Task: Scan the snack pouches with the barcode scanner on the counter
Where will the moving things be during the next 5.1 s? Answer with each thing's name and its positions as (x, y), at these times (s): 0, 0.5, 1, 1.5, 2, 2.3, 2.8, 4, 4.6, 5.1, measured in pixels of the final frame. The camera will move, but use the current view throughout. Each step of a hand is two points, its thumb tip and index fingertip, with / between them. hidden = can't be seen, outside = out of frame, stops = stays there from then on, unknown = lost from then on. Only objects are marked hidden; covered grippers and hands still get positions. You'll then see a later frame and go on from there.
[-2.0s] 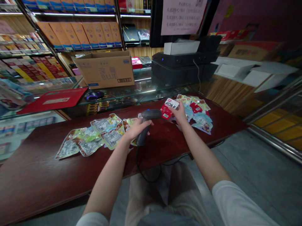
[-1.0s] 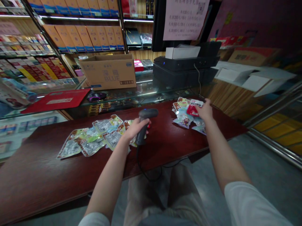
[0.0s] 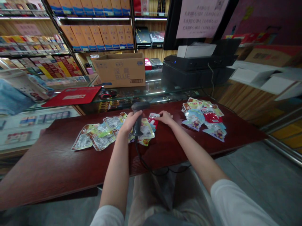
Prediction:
black handheld barcode scanner: (138, 116) (148, 120) (156, 124) (153, 122) (124, 119) (122, 119) (137, 119) (152, 125) (153, 126) (145, 122)
red and white snack packet: (153, 121) (179, 110) (180, 110) (187, 109) (201, 114) (202, 114) (204, 116) (204, 116) (204, 116) hidden
yellow and clear snack pouch: (146, 129) (146, 129) (146, 129) (146, 129) (146, 129) (146, 129) (146, 129) (186, 108) (185, 109) (207, 105)
left hand: (144, 110)/(144, 116) (155, 115)/(155, 120) (163, 121)/(161, 125) (160, 118)/(158, 122) (127, 114)/(126, 118) (121, 116)/(122, 118) (137, 115)/(137, 116) (156, 122)/(156, 126) (158, 122)/(157, 127) (149, 116)/(151, 122)
right hand: (155, 118)/(159, 115) (180, 106)/(185, 104) (181, 107)/(185, 105) (189, 105)/(193, 100) (197, 111)/(206, 106) (197, 113)/(205, 106) (165, 125)/(166, 122) (182, 111)/(184, 108) (183, 110)/(183, 109) (204, 108)/(210, 105)

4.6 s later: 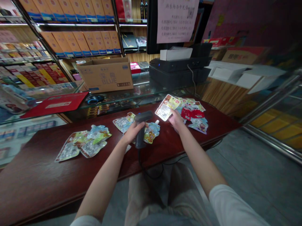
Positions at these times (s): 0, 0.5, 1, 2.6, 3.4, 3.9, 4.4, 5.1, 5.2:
black handheld barcode scanner: (141, 127) (133, 123) (129, 122) (138, 129) (132, 124) (128, 123) (126, 123) (124, 124) (131, 125)
yellow and clear snack pouch: (168, 107) (188, 103) (190, 109) (191, 112) hidden hidden hidden hidden hidden
blue and orange spouted pouch: (151, 132) (151, 132) (151, 132) (158, 116) (180, 104) (188, 108) stops
yellow and clear snack pouch: hidden (140, 130) (140, 130) (140, 130) (140, 130) (140, 130) (136, 132) (156, 113) (161, 111)
left hand: (144, 122)/(145, 127) (135, 118)/(139, 122) (131, 116)/(134, 122) (143, 125)/(143, 130) (134, 118)/(137, 123) (129, 117)/(133, 121) unknown
right hand: (169, 109)/(169, 108) (188, 106)/(193, 102) (189, 109)/(194, 105) (163, 106)/(166, 105) (188, 97)/(192, 96) (191, 105)/(197, 98) (146, 123)/(147, 123) (161, 107)/(163, 106) (164, 104)/(166, 104)

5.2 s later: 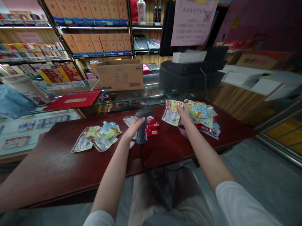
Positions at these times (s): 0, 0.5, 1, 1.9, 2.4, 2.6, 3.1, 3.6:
black handheld barcode scanner: (142, 124) (152, 131) (150, 126) (138, 119) (140, 119) (143, 123) (149, 127) (152, 128)
yellow and clear snack pouch: (173, 112) (171, 115) (183, 104) (192, 107) stops
red and white snack packet: (153, 122) (153, 122) (153, 122) (153, 122) (163, 118) (174, 115) (180, 114) (177, 114)
left hand: (145, 118)/(146, 123) (159, 127)/(158, 132) (153, 121)/(153, 126) (142, 109)/(146, 114) (142, 111)/(146, 115) (147, 114)/(150, 118) (153, 121)/(155, 127) (157, 122)/(157, 127)
right hand: (175, 106)/(177, 106) (174, 108)/(175, 109) (188, 101)/(192, 98) (166, 117)/(168, 113) (163, 121)/(167, 118) (171, 117)/(175, 115) (173, 121)/(177, 113) (172, 123)/(177, 113)

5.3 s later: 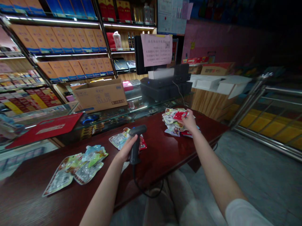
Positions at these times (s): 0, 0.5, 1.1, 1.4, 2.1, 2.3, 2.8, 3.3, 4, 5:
black handheld barcode scanner: (136, 142) (132, 140) (121, 138) (122, 139) (139, 144) (140, 144) (137, 142) (136, 141) (117, 138) (111, 138)
red and white snack packet: (143, 143) (143, 143) (139, 142) (144, 137) (157, 123) (157, 124) (165, 116) (180, 115) stops
yellow and clear snack pouch: (119, 139) (119, 139) (119, 139) (119, 139) (119, 139) (119, 139) (119, 139) (119, 139) (119, 139) (131, 124)
left hand: (138, 134)/(142, 139) (134, 132)/(138, 136) (123, 130)/(126, 135) (124, 130)/(128, 136) (144, 138)/(145, 144) (145, 138)/(145, 145) (141, 136)/(144, 140) (140, 134)/(143, 139) (119, 130)/(123, 134) (114, 129)/(119, 133)

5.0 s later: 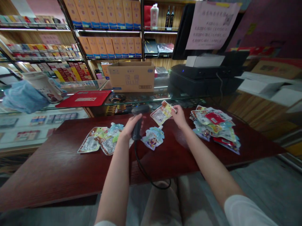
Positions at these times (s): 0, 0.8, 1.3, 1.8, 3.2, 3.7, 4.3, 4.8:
black handheld barcode scanner: (138, 121) (163, 132) (155, 127) (128, 125) hidden (159, 123) (165, 129) (165, 129)
yellow and clear snack pouch: (162, 113) (189, 114) (205, 109) (209, 114) (213, 114) stops
blue and purple spouted pouch: (153, 137) (153, 137) (153, 137) (153, 137) (167, 139) (197, 114) (193, 115) (195, 116)
blue and green spouted pouch: (116, 131) (116, 131) (116, 131) (117, 131) hidden hidden (147, 126) (147, 126)
yellow and clear snack pouch: (109, 145) (109, 145) (109, 145) (117, 142) hidden (140, 137) stops
yellow and clear snack pouch: (91, 141) (91, 141) (91, 141) (91, 141) hidden (124, 132) stops
left hand: (143, 114)/(145, 119) (172, 129)/(168, 135) (162, 123)/(159, 128) (129, 122)/(127, 121) unknown
right hand: (170, 111)/(172, 109) (192, 108)/(192, 108) (214, 104)/(220, 99) (210, 112)/(216, 107) (163, 137)/(168, 125) (187, 112)/(188, 110) (189, 111)/(190, 111) (191, 111)/(192, 112)

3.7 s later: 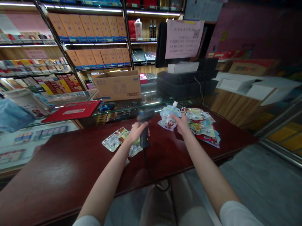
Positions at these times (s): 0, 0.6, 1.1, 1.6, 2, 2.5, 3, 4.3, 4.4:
black handheld barcode scanner: (144, 127) (150, 133) (150, 133) (146, 131) (145, 132) (145, 132) (133, 131) (155, 137) (155, 139)
blue and purple spouted pouch: (170, 117) (172, 118) (173, 118) (195, 113) (192, 113) (190, 114) (193, 116) stops
left hand: (148, 122)/(150, 129) (156, 129)/(155, 134) (156, 129)/(155, 133) (148, 125)/(152, 131) (148, 125)/(151, 131) (148, 125)/(151, 131) (134, 125)/(139, 129) (160, 133)/(160, 138) (160, 133)/(160, 139)
right hand: (170, 114)/(172, 113) (172, 114)/(174, 113) (174, 114)/(175, 114) (196, 107)/(200, 105) (194, 112)/(198, 108) (193, 112)/(196, 107) (161, 127)/(159, 125) unknown

